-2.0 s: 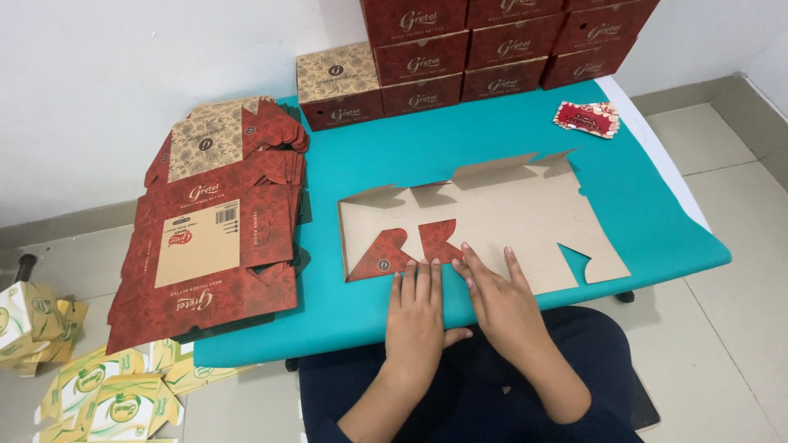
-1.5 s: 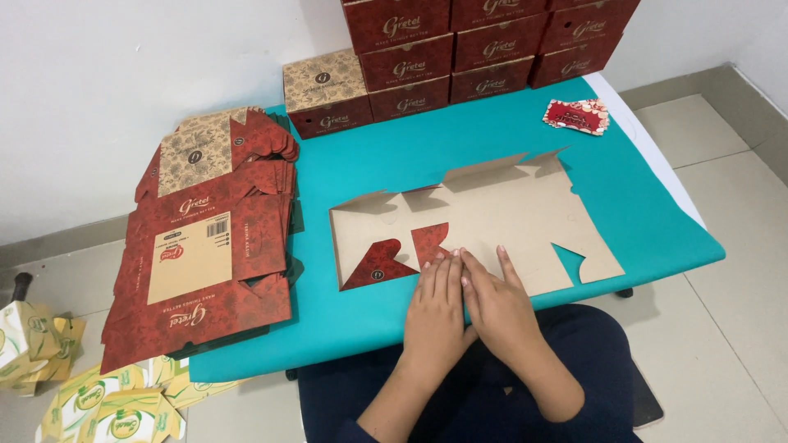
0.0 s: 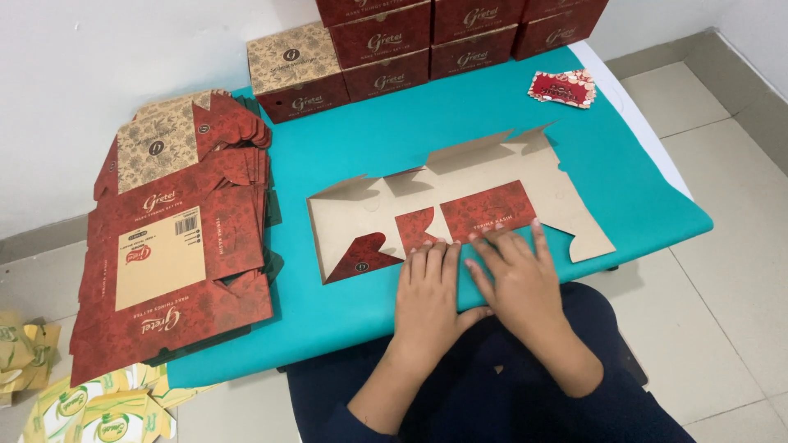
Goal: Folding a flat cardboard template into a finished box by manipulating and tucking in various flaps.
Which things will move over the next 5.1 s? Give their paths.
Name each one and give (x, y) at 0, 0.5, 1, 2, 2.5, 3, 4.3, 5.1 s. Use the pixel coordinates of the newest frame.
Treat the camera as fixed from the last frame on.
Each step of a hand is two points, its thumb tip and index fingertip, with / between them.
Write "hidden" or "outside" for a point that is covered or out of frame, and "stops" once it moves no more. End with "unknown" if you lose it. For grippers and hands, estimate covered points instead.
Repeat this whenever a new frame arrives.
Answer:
red and tan cardboard box: (456, 212) (451, 213) (449, 209) (445, 211) (440, 210) (434, 211) (427, 208) (420, 160)
left hand: (490, 318)/(457, 245) (499, 317)/(457, 244) (498, 301)/(458, 246) (567, 301)/(536, 223) (561, 300)/(541, 220) (550, 301)/(536, 222) (519, 254)/(524, 235) (469, 199)/(471, 189)
right hand: (469, 263)/(471, 241) (484, 253)/(490, 229) (530, 241)/(527, 224) (610, 226)/(603, 206) (567, 217)/(570, 189) (552, 230)/(548, 207) (516, 190)/(508, 158) (512, 191)/(512, 180)

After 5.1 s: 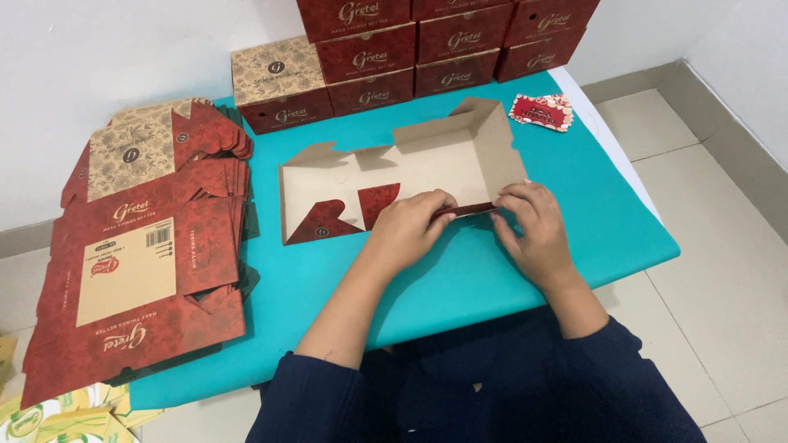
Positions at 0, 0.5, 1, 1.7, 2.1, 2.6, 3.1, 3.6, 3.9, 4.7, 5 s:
red and tan cardboard box: (404, 178) (395, 202) (397, 199) (393, 203) (389, 204) (388, 201) (389, 205) (391, 202) (391, 197) (395, 188) (398, 180)
left hand: (451, 219)/(453, 210) (452, 223)/(456, 211) (449, 224)/(454, 212) (456, 228)/(453, 219) (462, 230)/(456, 224) (456, 228)/(454, 206) (373, 249)/(345, 213) (418, 235)/(416, 234) (423, 230)/(423, 230) (441, 226)/(455, 215) (452, 236)/(458, 212)
right hand: (493, 213)/(494, 202) (481, 210)/(466, 195) (490, 207)/(485, 199) (481, 212)/(467, 196) (470, 220)/(462, 210) (486, 212)/(480, 202) (486, 214)/(475, 207) (485, 214)/(471, 209) stops

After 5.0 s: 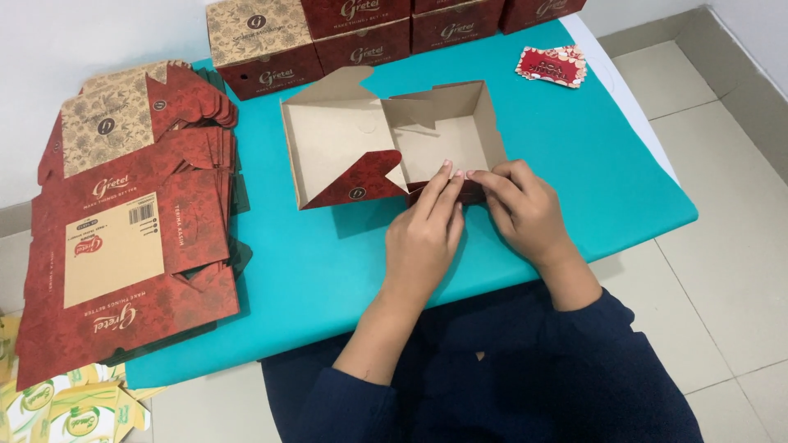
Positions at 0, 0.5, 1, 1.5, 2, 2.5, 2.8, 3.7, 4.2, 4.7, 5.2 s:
red and tan cardboard box: (394, 141) (403, 146) (407, 132) (396, 121) (391, 109) (400, 100) (394, 102) (400, 102) (401, 103) (399, 105) (396, 106)
left hand: (453, 202)/(460, 175) (448, 208)/(457, 201) (429, 226)/(400, 182) (461, 229)/(432, 197) (376, 206)/(374, 188) (376, 178)/(372, 171) (368, 174)/(364, 167) (373, 179)/(365, 166) (376, 182)/(371, 170) (380, 183)/(372, 173) (368, 176)/(362, 163)
right hand: (487, 183)/(471, 175) (522, 177)/(503, 154) (494, 183)/(500, 155) (461, 232)/(451, 195) (436, 170)/(410, 149) (417, 160)/(415, 150) (448, 136)/(447, 132) (416, 148)/(416, 142) (402, 162)/(394, 156) (401, 170)/(387, 163) (399, 168)/(390, 160)

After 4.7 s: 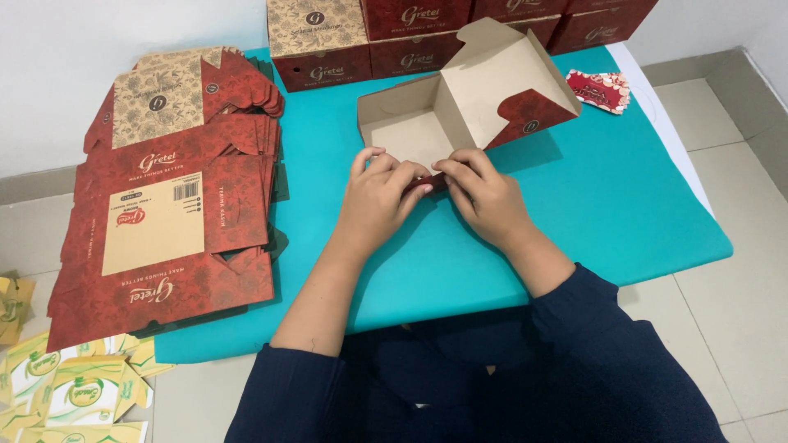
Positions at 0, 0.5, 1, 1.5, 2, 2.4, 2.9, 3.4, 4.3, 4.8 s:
red and tan cardboard box: (458, 113) (454, 114) (456, 114) (454, 114) (452, 115) (455, 113) (428, 147) (422, 159) (423, 145) (420, 152)
red thank-you card: (596, 91) (596, 91) (596, 91) (596, 91) (596, 91) (596, 91) (596, 91) (596, 85) (593, 85) (430, 152)
left hand: (428, 187)/(422, 176) (417, 179)/(413, 166) (414, 186)/(409, 178) (405, 178)/(401, 173) (415, 183)/(408, 174) (426, 192)/(422, 179) (316, 130)/(332, 119) (392, 159)/(384, 142) (387, 155)/(379, 146) (368, 152)/(377, 148)
right hand: (450, 176)/(438, 168) (448, 175)/(441, 166) (447, 179)/(438, 165) (448, 179)/(438, 163) (448, 179)/(437, 164) (448, 180)/(438, 164) (482, 160)/(475, 186) (567, 98)/(565, 77) (610, 90)/(614, 83) (463, 149)/(444, 142)

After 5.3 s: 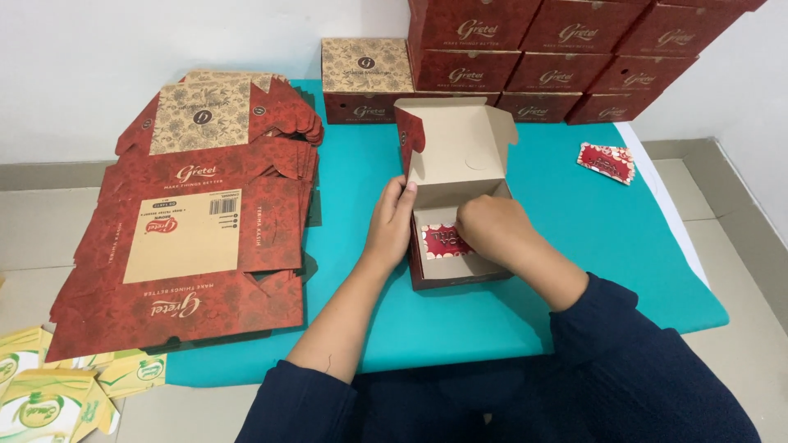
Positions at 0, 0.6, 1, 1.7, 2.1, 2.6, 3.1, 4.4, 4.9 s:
red and tan cardboard box: (456, 193) (480, 215) (488, 229) (485, 224) (482, 216) (485, 204) (492, 200) (491, 193) (495, 193)
red thank-you card: (448, 240) (480, 244) (480, 244) (480, 244) (480, 244) (480, 244) hidden hidden hidden
left hand: (414, 183)/(423, 186) (415, 190)/(424, 172) (459, 228)/(424, 155) (443, 214)/(427, 158) (430, 206)/(426, 158) (429, 207)/(430, 168) (451, 212)/(447, 179) (451, 217)/(442, 212) (460, 224)/(458, 186)
right hand: (462, 224)/(473, 231) (566, 147)/(550, 126) (567, 168)/(543, 144) (564, 181)/(539, 154) (556, 191)/(545, 161) (544, 209)/(532, 182) (546, 226)/(541, 202) (527, 233)/(532, 224) (537, 229)/(543, 201)

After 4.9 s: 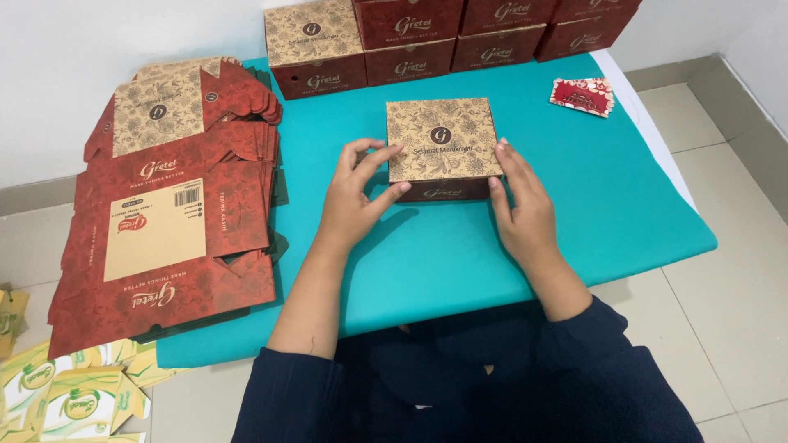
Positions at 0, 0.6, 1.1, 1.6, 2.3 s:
red and tan cardboard box: (442, 148) (442, 147) (385, 127) (264, 26) outside
left hand: (410, 185)/(400, 146) (425, 200)/(389, 131) (376, 190)/(334, 145) (256, 61)/(214, 24) (283, 36)/outside
right hand: (492, 180)/(494, 149) (490, 183)/(487, 164) (497, 193)/(506, 165) (490, 195)/(490, 170) (491, 193)/(493, 168)

